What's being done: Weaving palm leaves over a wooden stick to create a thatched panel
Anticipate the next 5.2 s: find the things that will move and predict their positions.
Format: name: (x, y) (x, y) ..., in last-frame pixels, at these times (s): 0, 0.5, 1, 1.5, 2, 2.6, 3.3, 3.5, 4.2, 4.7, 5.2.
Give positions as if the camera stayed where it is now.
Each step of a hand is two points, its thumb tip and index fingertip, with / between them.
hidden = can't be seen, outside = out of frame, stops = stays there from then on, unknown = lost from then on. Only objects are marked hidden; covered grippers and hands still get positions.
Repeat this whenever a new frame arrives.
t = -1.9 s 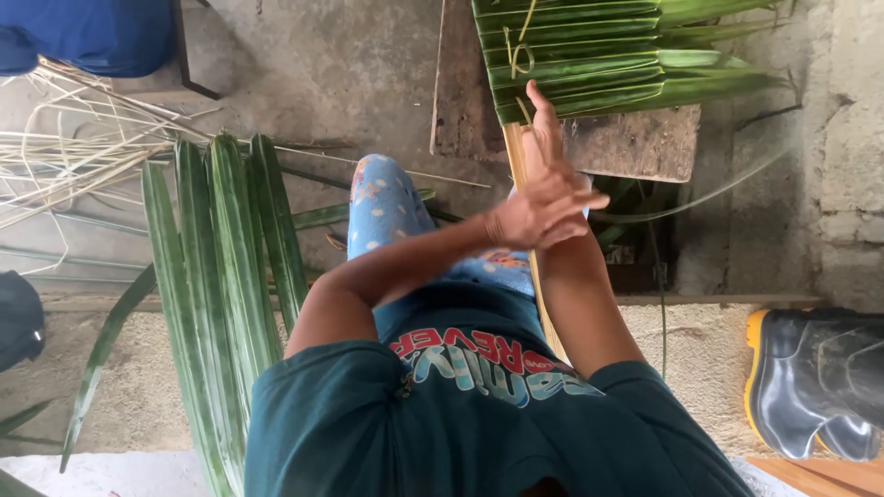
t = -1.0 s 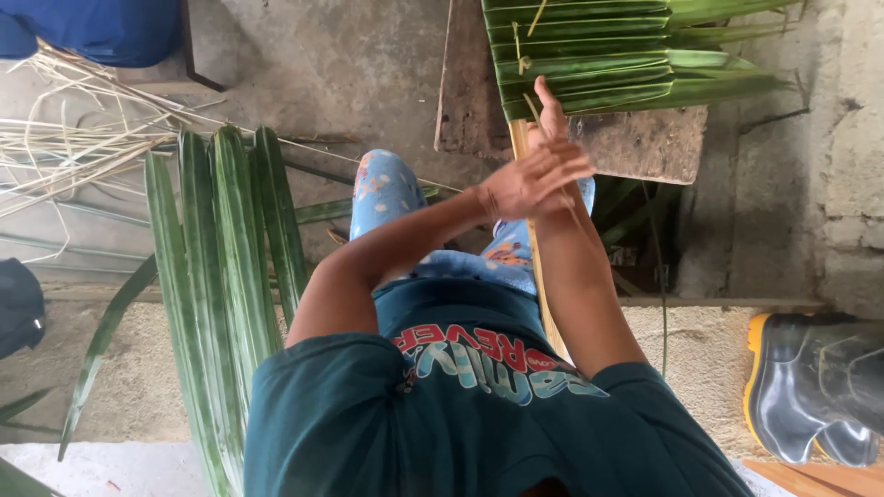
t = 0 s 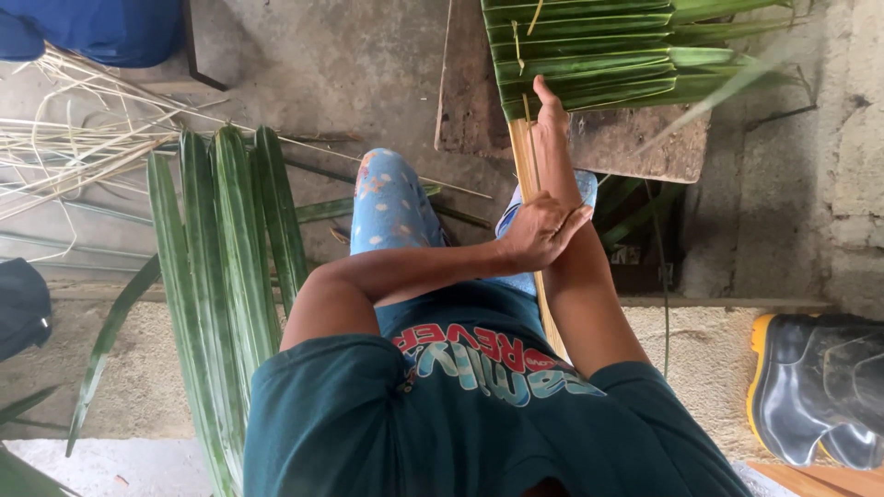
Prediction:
palm thatch panel on wooden stick: (587, 59) (588, 59) (595, 61) (599, 50) (599, 50) (611, 31) (605, 32) (606, 34) (603, 41) (602, 41) (596, 55)
long green palm leaf: hidden hidden hidden hidden hidden hidden hidden hidden (228, 294) (223, 297) (180, 326)
thin stitching strip: (663, 135) (662, 132) (699, 172) (682, 301) stops
left hand: (587, 214)/(562, 232) (586, 217)/(562, 234) (603, 213)/(578, 225) (560, 204)/(554, 147) (531, 119)/(536, 110) (544, 101)/(557, 97) (299, 155)/(305, 146) (243, 223)/(240, 220) (250, 247)/(248, 251) (236, 249)/(233, 254) (200, 224)/(203, 221)
right hand: (537, 73)/(538, 94) (538, 74)/(543, 101) (599, 73)/(590, 94) (607, 67)/(600, 97) (542, 189)/(528, 201) (551, 176)/(544, 185) (560, 167)/(541, 172) (561, 171)/(547, 174) (553, 172)/(540, 176) (557, 173)/(547, 173) (565, 176)/(564, 170)

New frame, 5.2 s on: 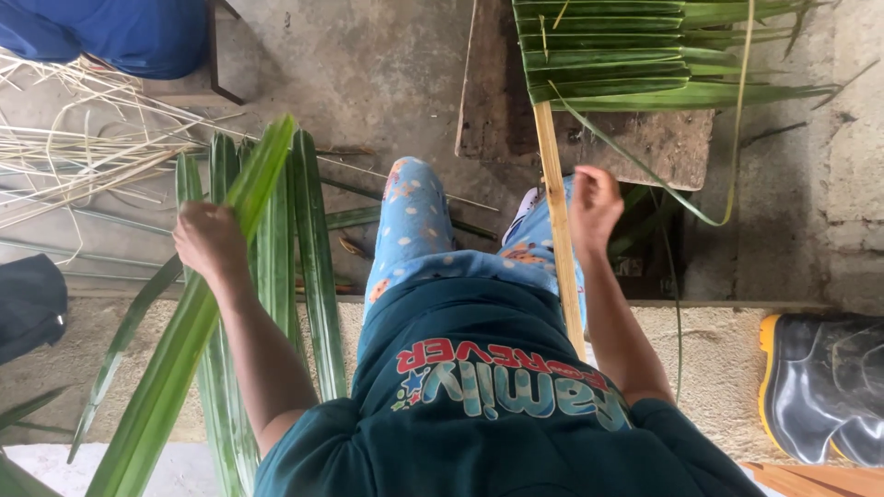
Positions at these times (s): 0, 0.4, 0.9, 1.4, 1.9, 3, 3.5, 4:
long green palm leaf: (191, 320) (260, 297) (334, 299) (326, 303) (332, 312) (326, 308) (288, 310) (338, 235)
long green palm leaf: hidden hidden (226, 273) (226, 273) (226, 273) (238, 249) (172, 214) (275, 188)
left hand: (217, 218)/(220, 216) (326, 188)/(321, 191) (387, 223)/(389, 215) (310, 255)/(279, 259) (290, 260)/(252, 254) (251, 205)/(226, 189) (287, 155)/(274, 115) (387, 177)/(389, 137)
right hand: (575, 174)/(574, 169) (449, 200)/(437, 195) (450, 195)/(433, 184) (459, 196)/(443, 188) (466, 200)/(450, 194) (465, 197)/(448, 193) (473, 190)/(456, 184) (469, 175)/(458, 163)

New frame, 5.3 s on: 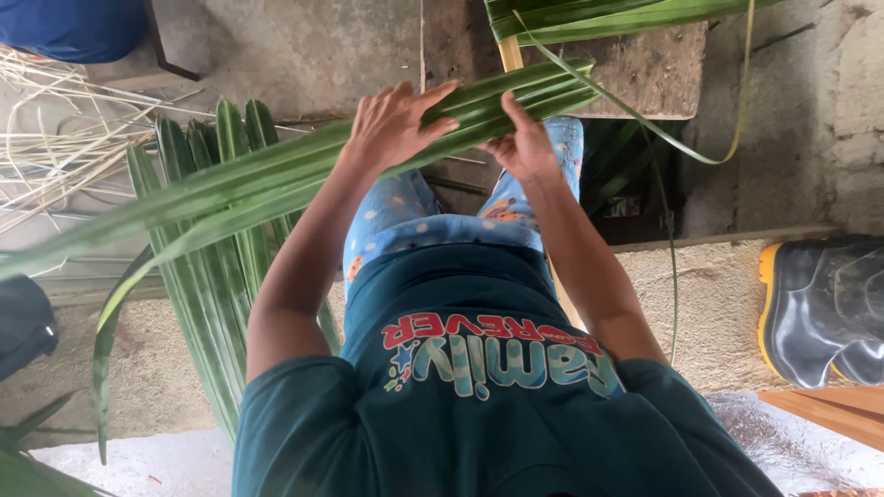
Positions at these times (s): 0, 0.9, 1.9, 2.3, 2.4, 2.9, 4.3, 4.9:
long green palm leaf: (318, 186) (399, 98) (418, 110) (412, 108) (409, 110) (408, 110) (448, 114) (554, 56)
long green palm leaf: (283, 163) (389, 70) (408, 81) (408, 81) (405, 83) (403, 84) (443, 98) (561, 28)
left hand: (454, 124)/(452, 79) (520, 102)/(507, 48) (513, 90)/(519, 53) (512, 86)/(519, 55) (510, 84)/(519, 56) (517, 82)/(525, 55) (529, 40)/(518, 57) (535, 35)/(524, 44)
right hand: (503, 94)/(490, 101) (614, 38)/(593, 49) (607, 22)/(590, 36) (546, 40)/(524, 46) (542, 40)/(527, 59) (542, 42)/(543, 47) (545, 42)/(543, 59) (579, 48)/(513, 80)

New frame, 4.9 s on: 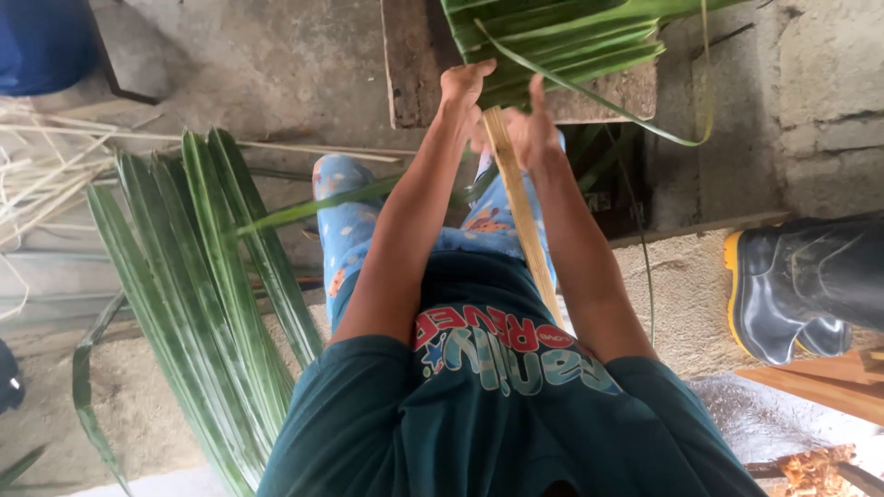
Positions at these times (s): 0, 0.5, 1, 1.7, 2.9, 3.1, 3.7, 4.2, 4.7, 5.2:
palm thatch panel on wooden stick: (536, 14) (536, 14) (536, 14) (536, 14) (520, 17) (520, 19) (512, 15) (518, 15) stops
long green palm leaf: (518, 83) (533, 78) (532, 85) (530, 100) (529, 97) (522, 92) (527, 76) (532, 71) stops
long green palm leaf: (522, 58) (531, 53) (530, 63) (528, 81) (527, 76) (523, 72) (523, 56) (527, 51) (524, 49) (524, 44)
left hand: (498, 60)/(487, 70) (494, 59)/(491, 61) (486, 66)/(477, 74) (452, 69)/(451, 87) (444, 68)/(452, 73) (434, 74)/(450, 78) (437, 69)/(459, 76) (434, 61)/(453, 73) (448, 47)/(449, 65) (448, 56)/(445, 67)
right hand: (542, 78)/(479, 108) (567, 40)/(617, 66) (580, 32)/(574, 67) (569, 68)/(572, 85) (572, 67)/(581, 87) (571, 57)/(571, 77) (567, 37)/(571, 53) (569, 31)/(575, 51) (567, 24)/(578, 50) (567, 21)/(573, 50)

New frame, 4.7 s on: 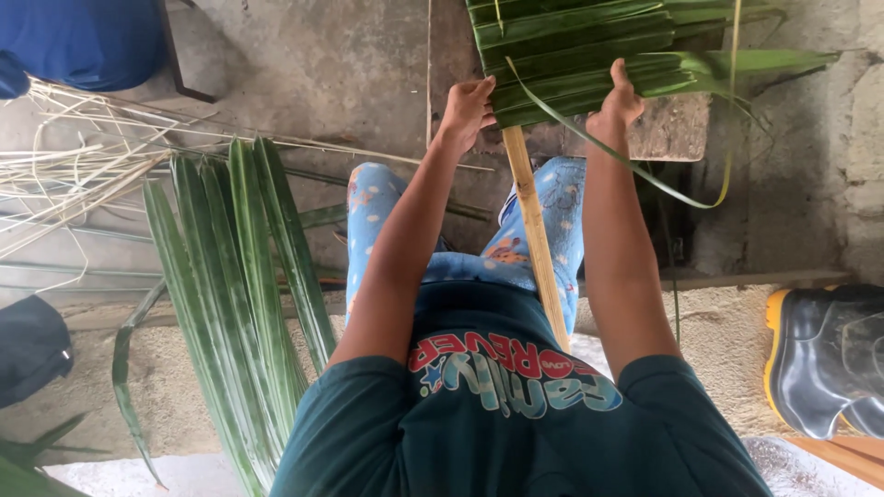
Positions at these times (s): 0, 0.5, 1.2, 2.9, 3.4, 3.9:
long green palm leaf: (577, 101) (578, 97) (577, 92) (598, 90) (603, 92) (596, 92)
long green palm leaf: (573, 81) (573, 77) (573, 74) (594, 72) (600, 74) (592, 75)
right hand: (620, 59)/(629, 84) (621, 56)/(624, 83) (615, 47)/(630, 69) (533, 69)/(529, 96) (532, 73)/(532, 97) (530, 73)/(527, 88)

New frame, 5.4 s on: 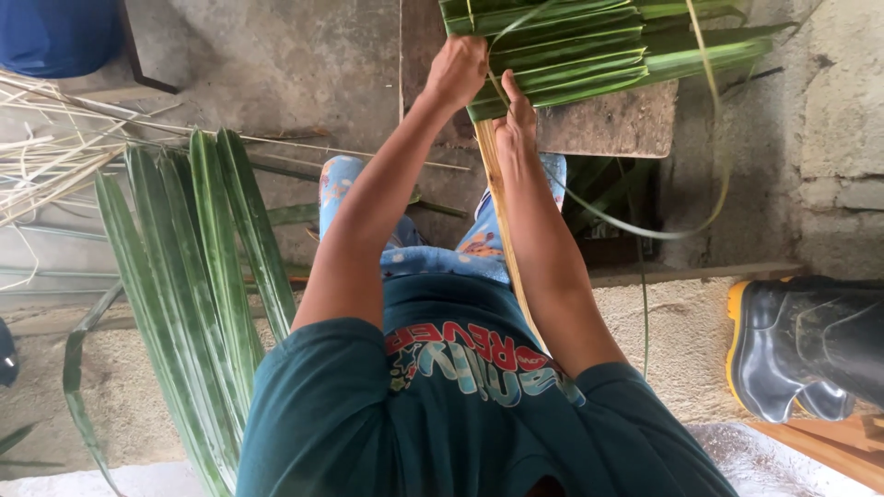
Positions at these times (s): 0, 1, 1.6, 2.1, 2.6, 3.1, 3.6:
palm thatch panel on wooden stick: (550, 52) (560, 24) (554, 25) (553, 31) (553, 42) (554, 45) (543, 40)
long green palm leaf: (566, 91) (582, 78) (577, 77) (575, 79) (572, 83) stops
long green palm leaf: (564, 76) (578, 59) (573, 60) (572, 62) (569, 67) (570, 68) (562, 69)
thin stitching strip: (691, 232) (731, 200) (757, 214) (705, 229) (759, 208) (710, 228) (719, 232)
left hand: (477, 53)/(480, 67) (487, 87)/(492, 101) (463, 85)/(468, 79) (486, 99)/(487, 103) (479, 108)/(483, 103) (489, 107)/(486, 108) (499, 106)/(482, 110)
right hand: (506, 67)/(497, 79) (511, 36)/(521, 60) (519, 47)/(517, 54) (521, 47)/(516, 54) (518, 51)/(516, 60) (515, 50)/(510, 57) (508, 56)/(508, 71)

